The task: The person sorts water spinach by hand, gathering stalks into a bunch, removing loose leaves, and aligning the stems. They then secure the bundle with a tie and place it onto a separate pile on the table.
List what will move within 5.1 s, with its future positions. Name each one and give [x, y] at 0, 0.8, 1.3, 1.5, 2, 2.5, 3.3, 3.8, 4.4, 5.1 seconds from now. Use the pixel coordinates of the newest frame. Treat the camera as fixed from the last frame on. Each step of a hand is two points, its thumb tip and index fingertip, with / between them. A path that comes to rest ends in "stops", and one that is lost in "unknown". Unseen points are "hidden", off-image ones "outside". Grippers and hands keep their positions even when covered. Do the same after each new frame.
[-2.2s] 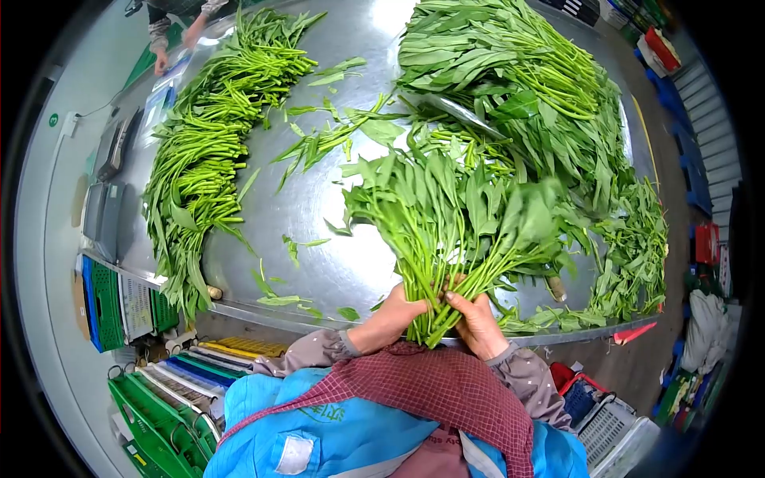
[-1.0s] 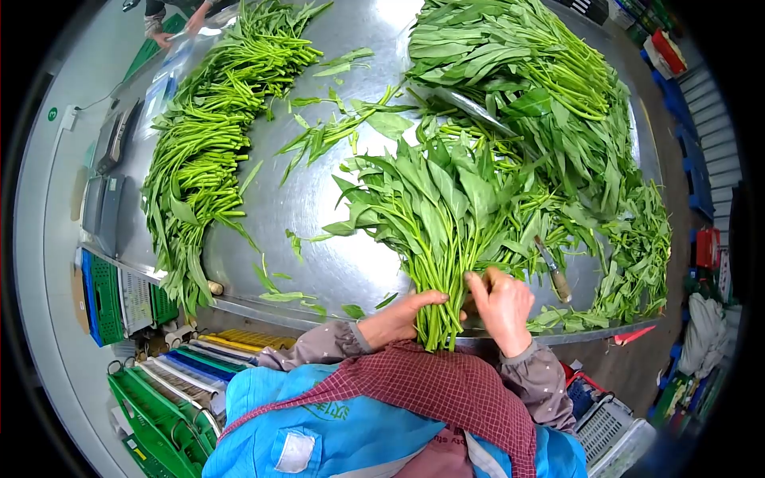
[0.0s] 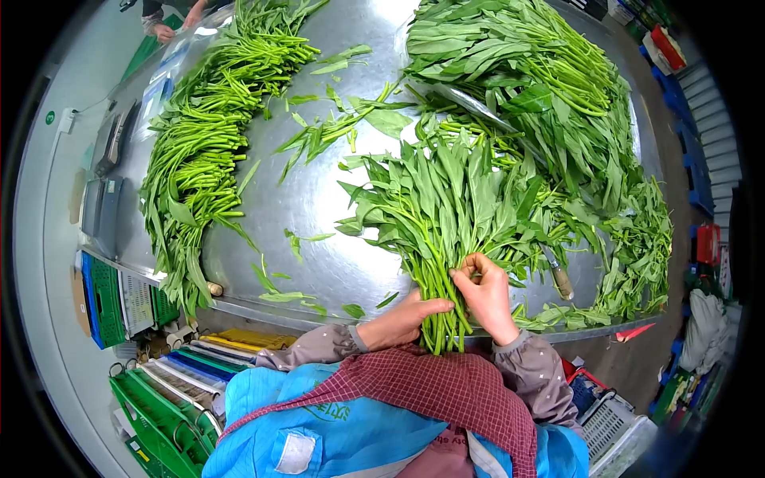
bunch of water spinach: [440, 229] [439, 230] [421, 217] [451, 198] [456, 233] [460, 241] [438, 236] [420, 174] [408, 227] [401, 245]
left hand: [450, 305]/[455, 288] [439, 290]/[456, 288] [446, 284]/[449, 272] [472, 311]/[461, 275] [441, 291]/[452, 288] [462, 323]/[468, 298] [454, 314]/[459, 288] [405, 269]/[408, 256] [332, 204]/[337, 189] [335, 205]/[343, 197]
right hand: [457, 273]/[465, 273] [464, 289]/[467, 281] [497, 344]/[495, 330] [485, 312]/[512, 264] [486, 278]/[458, 275] [471, 295]/[458, 300] [464, 310]/[473, 308] [497, 314]/[500, 292] [481, 318]/[485, 300] [563, 249]/[564, 239]

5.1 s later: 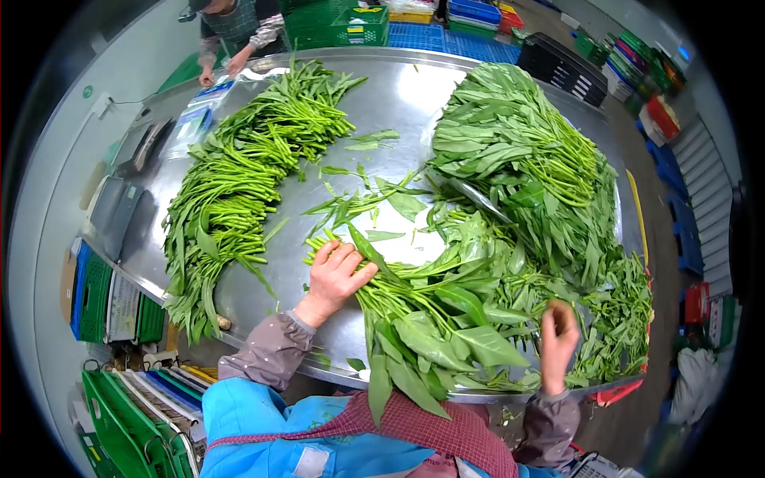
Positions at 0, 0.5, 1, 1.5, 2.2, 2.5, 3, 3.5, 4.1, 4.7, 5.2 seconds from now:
bunch of water spinach: [412, 308] [423, 309] [420, 316] [427, 314] [434, 315] [409, 300] [396, 300] [397, 299] [376, 245] [346, 217] [403, 270]
left hand: [363, 269]/[371, 264] [380, 271]/[389, 267] [374, 269]/[371, 269] [379, 270]/[377, 273] [387, 272]/[389, 274] [361, 260]/[369, 254] [338, 259]/[345, 242] [340, 261]/[344, 243] [334, 240]/[327, 223] [390, 282]/[397, 260] [434, 334]/[442, 316]
right hand: [542, 317]/[543, 309] [480, 295]/[480, 289] [591, 281]/[597, 267] [494, 284]/[490, 279] [553, 275]/[559, 270] [571, 290]/[575, 287] [555, 302]/[556, 287] [533, 300]/[536, 287] [525, 292]/[525, 291] [496, 310]/[494, 307] [444, 329]/[447, 322]

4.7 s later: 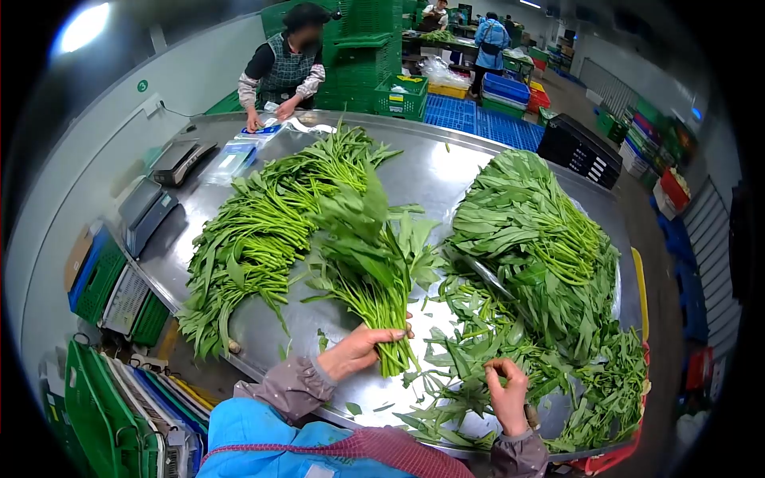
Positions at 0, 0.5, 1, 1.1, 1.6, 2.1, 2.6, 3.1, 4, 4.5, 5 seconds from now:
bunch of water spinach: [373, 275] [413, 328] [411, 336] [401, 330] [200, 298] [223, 308] [223, 308] hidden hidden hidden hidden
bunch of water spinach: hidden hidden hidden hidden hidden hidden [536, 227] [536, 227] [529, 217] [526, 201] [540, 201]
left hand: [401, 335]/[409, 318] [432, 386]/[441, 373] [437, 383]/[445, 375] [428, 378]/[439, 362] [245, 288]/[244, 281] [270, 309]/[279, 308] [375, 332]/[384, 330] [412, 348]/[417, 344] [419, 360]/[423, 358] [438, 355]/[441, 353] [549, 264]/[563, 245]
right hand: [490, 370]/[489, 367] [442, 383]/[445, 377] [448, 383]/[449, 392] [446, 384]/[449, 394] [434, 388]/[437, 400] [433, 390]/[433, 401] [450, 383]/[454, 381] [572, 280]/[589, 252] [563, 253]/[574, 232] [575, 235]/[583, 208] [576, 227]/[582, 199]

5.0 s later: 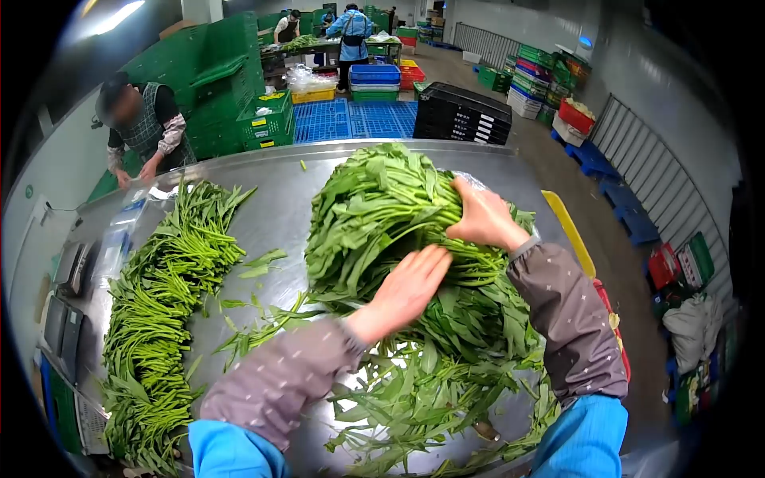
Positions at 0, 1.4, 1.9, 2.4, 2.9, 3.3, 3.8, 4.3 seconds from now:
bunch of water spinach: [400, 209] [318, 407] [321, 405] [334, 424] [326, 430] [342, 451] [315, 447] [269, 407]
wooden-handled knife: [482, 425] [482, 425] [482, 425] [485, 409] [481, 428] [390, 423] [447, 420] [457, 410]
left hand: [432, 288]/[443, 259] outside [352, 453]/[382, 440] [354, 429]/[356, 394] [345, 428]/[363, 406] [367, 453]/[384, 433] [338, 445]/[348, 410] [202, 372]/[224, 346]
right hand: [455, 229]/[457, 188] [371, 445]/[341, 460] outside/[372, 451] [482, 431]/[483, 417] [472, 451]/[478, 441] [401, 434]/[405, 426] [440, 442]/[445, 432] [458, 416]/[454, 411]

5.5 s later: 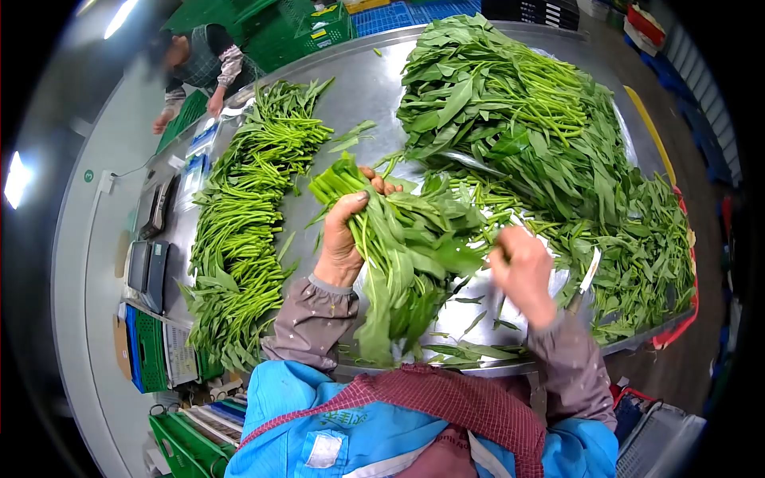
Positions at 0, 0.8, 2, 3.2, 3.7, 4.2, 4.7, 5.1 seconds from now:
bunch of water spinach: [394, 245] [434, 268] [482, 261] [411, 268] [393, 284] [408, 287] [416, 303] [411, 308]
left hand: [357, 194]/[370, 171] [453, 188]/[441, 172] [461, 330]/[460, 289] [343, 286]/[360, 255] [341, 286]/[360, 265] [347, 300]/[374, 272] [352, 305]/[391, 277] [358, 307]/[402, 280]
right hand: [507, 247]/[509, 241] [434, 311]/[436, 250] [479, 272]/[485, 247] [501, 302]/[507, 282] [514, 271]/[516, 253] [439, 300]/[460, 268] [491, 257]/[494, 241] [445, 288]/[450, 261]

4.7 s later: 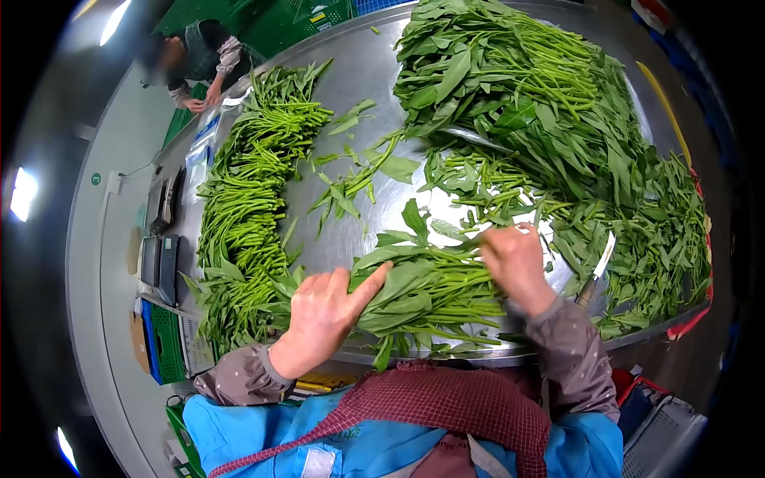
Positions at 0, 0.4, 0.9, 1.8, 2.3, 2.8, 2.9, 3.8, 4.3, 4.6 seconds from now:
bunch of water spinach: [412, 293] [407, 298] [410, 302] [410, 296] [427, 300] [400, 290] [407, 293] [421, 277] [406, 262] [388, 258]
left hand: [346, 295]/[384, 266] [351, 297]/[395, 269] [353, 297]/[395, 272] [346, 297]/[344, 249] [369, 308]/[368, 255] [343, 291]/[359, 254] [349, 291]/[368, 255] [367, 316]/[364, 258] [367, 313]/[360, 263] [347, 307]/[337, 258]
right hand: [496, 240]/[500, 223] [445, 275]/[451, 246] [462, 254]/[466, 226] [515, 250]/[504, 214] [505, 269]/[495, 260] [549, 237]/[556, 209] [509, 251]/[512, 221] [506, 249]/[500, 249] [435, 293]/[439, 285] [559, 208]/[552, 213]

